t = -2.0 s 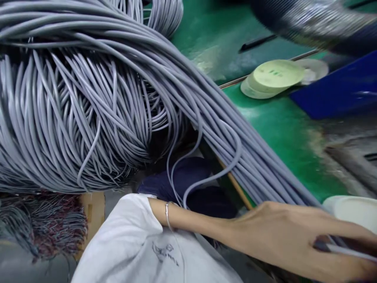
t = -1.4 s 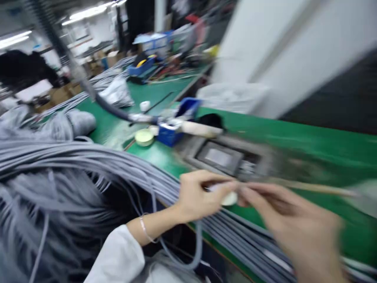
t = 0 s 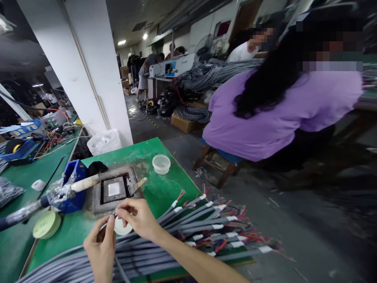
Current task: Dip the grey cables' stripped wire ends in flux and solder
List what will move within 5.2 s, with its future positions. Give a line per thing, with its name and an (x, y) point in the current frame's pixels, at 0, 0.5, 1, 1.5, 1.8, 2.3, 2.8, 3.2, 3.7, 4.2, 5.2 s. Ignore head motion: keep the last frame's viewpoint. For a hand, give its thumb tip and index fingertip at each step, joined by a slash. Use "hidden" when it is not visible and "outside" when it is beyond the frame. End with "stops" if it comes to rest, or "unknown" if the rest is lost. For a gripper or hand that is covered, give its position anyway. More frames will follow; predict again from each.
grey cable with stripped wire ends: (120, 267) (121, 268) (122, 269) (123, 270) outside outside (130, 242) (131, 238) (114, 279) (120, 282) (128, 246)
right hand: (114, 211)/(116, 215) (109, 218)/(112, 217) (115, 209)/(114, 209) (137, 189)/(137, 192) (136, 191)/(137, 194) (137, 190)/(137, 194) (140, 186)/(141, 191) stops

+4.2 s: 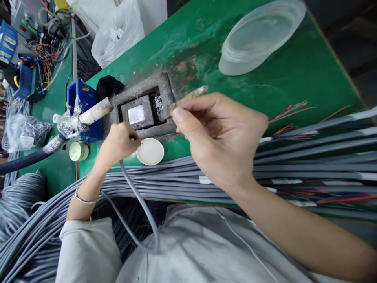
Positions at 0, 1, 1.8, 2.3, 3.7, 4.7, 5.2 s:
grey cable with stripped wire ends: (143, 204) (149, 185) (151, 225) (170, 219) (158, 232) (151, 253) (154, 244)
left hand: (135, 139)/(138, 143) (135, 112)/(136, 119) (121, 149)/(127, 151) (146, 169)/(139, 169) (134, 167)/(138, 171) (128, 181)/(129, 186) (135, 185)/(136, 189)
right hand: (173, 106)/(175, 121) (174, 110)/(175, 119) (129, 154)/(137, 168) (127, 161)/(138, 161) (132, 160)/(135, 164) (133, 168)/(127, 171) (137, 163)/(143, 166)

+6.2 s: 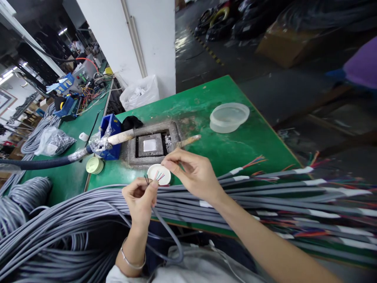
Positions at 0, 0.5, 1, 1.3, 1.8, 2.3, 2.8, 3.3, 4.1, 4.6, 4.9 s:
grey cable with stripped wire ends: (168, 230) (167, 232) (170, 226) (170, 226) (166, 235) (168, 232) (165, 231) (161, 229) (162, 222) (167, 221) (166, 220)
left hand: (156, 180)/(155, 187) (154, 182)/(153, 190) (157, 181)/(157, 193) (155, 178)/(155, 181) (156, 179)/(153, 187) (156, 176)/(154, 188) (155, 173)/(149, 184) (156, 177)/(154, 184) (158, 170)/(154, 178) (156, 171)/(156, 178) (152, 169)/(152, 180)
right hand: (163, 162)/(162, 168) (167, 160)/(163, 165) (158, 169)/(158, 177) (167, 158)/(164, 165) (167, 157)/(166, 164) (158, 168)/(158, 175) (167, 157)/(167, 163) (170, 156)/(170, 162) (166, 161)/(164, 163) (160, 167)/(159, 171) (161, 165)/(159, 169)

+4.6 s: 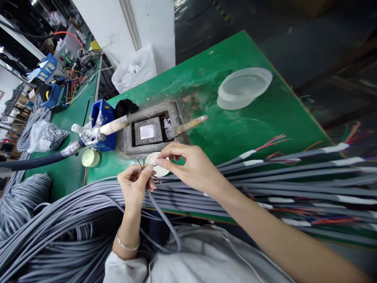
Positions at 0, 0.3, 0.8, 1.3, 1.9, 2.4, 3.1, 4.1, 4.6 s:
grey cable with stripped wire ends: (166, 220) (164, 220) (165, 221) (162, 221) (163, 215) (159, 186) (162, 175) (163, 202) (172, 207)
left hand: (152, 165)/(152, 171) (147, 163)/(147, 174) (146, 163)/(146, 173) (148, 162)/(143, 174) (156, 165)/(152, 173) (143, 139)/(140, 146) (145, 131)/(145, 134) (148, 145)/(145, 155) (147, 155)/(145, 159)
right hand: (155, 159)/(155, 163) (156, 158)/(155, 161) (152, 161)/(153, 166) (161, 150)/(161, 155) (164, 147)/(162, 152) (174, 140)/(173, 146) (179, 136)/(177, 142) (174, 141)/(173, 146) (151, 162)/(147, 163)

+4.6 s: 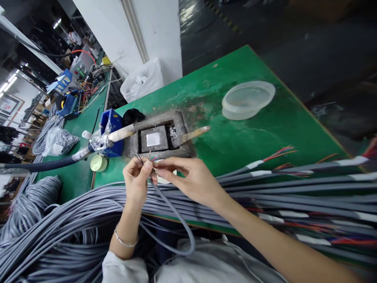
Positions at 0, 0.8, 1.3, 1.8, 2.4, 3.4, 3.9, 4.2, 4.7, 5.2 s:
grey cable with stripped wire ends: (176, 212) (174, 225) (178, 219) (177, 222) (180, 224) (179, 223) (179, 223) (175, 224) (166, 232) (167, 232)
left hand: (152, 161)/(150, 165) (155, 176)/(152, 189) (155, 173)/(155, 184) (153, 174)/(153, 185) (156, 174)/(156, 183) (154, 173)/(156, 184) (154, 173)/(155, 183) (147, 173)/(147, 183) (146, 176)/(145, 187) (151, 178)/(149, 188)
right hand: (157, 169)/(153, 169) (167, 156)/(169, 168) (161, 164)/(162, 173) (159, 164)/(158, 169) (160, 165)/(158, 171) (160, 168)/(160, 175) (159, 167)/(160, 176) (162, 169)/(161, 176) (159, 175)/(151, 178) (170, 172)/(166, 179)

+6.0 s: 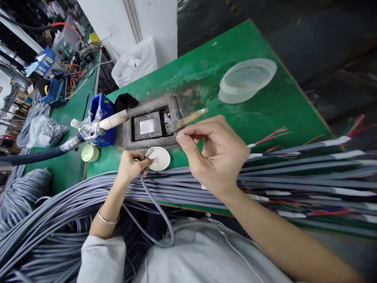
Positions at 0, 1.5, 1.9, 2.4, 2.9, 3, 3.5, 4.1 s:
grey cable with stripped wire ends: (159, 208) (162, 169) (163, 169) (162, 197) (167, 232) (169, 241) outside (215, 280)
left hand: (155, 160)/(147, 169) (147, 127)/(148, 127) (149, 125)/(149, 128) (152, 141)/(144, 155) (156, 168)/(150, 175) (156, 176)/(151, 182) (167, 222)/(161, 215) (248, 258)/(234, 245)
right hand: (181, 137)/(180, 143) (197, 122)/(196, 128) (197, 120)/(194, 129) (190, 124)/(192, 131) (178, 127)/(181, 129) (176, 129)/(177, 133) (208, 210)/(181, 213) (238, 222)/(233, 229)

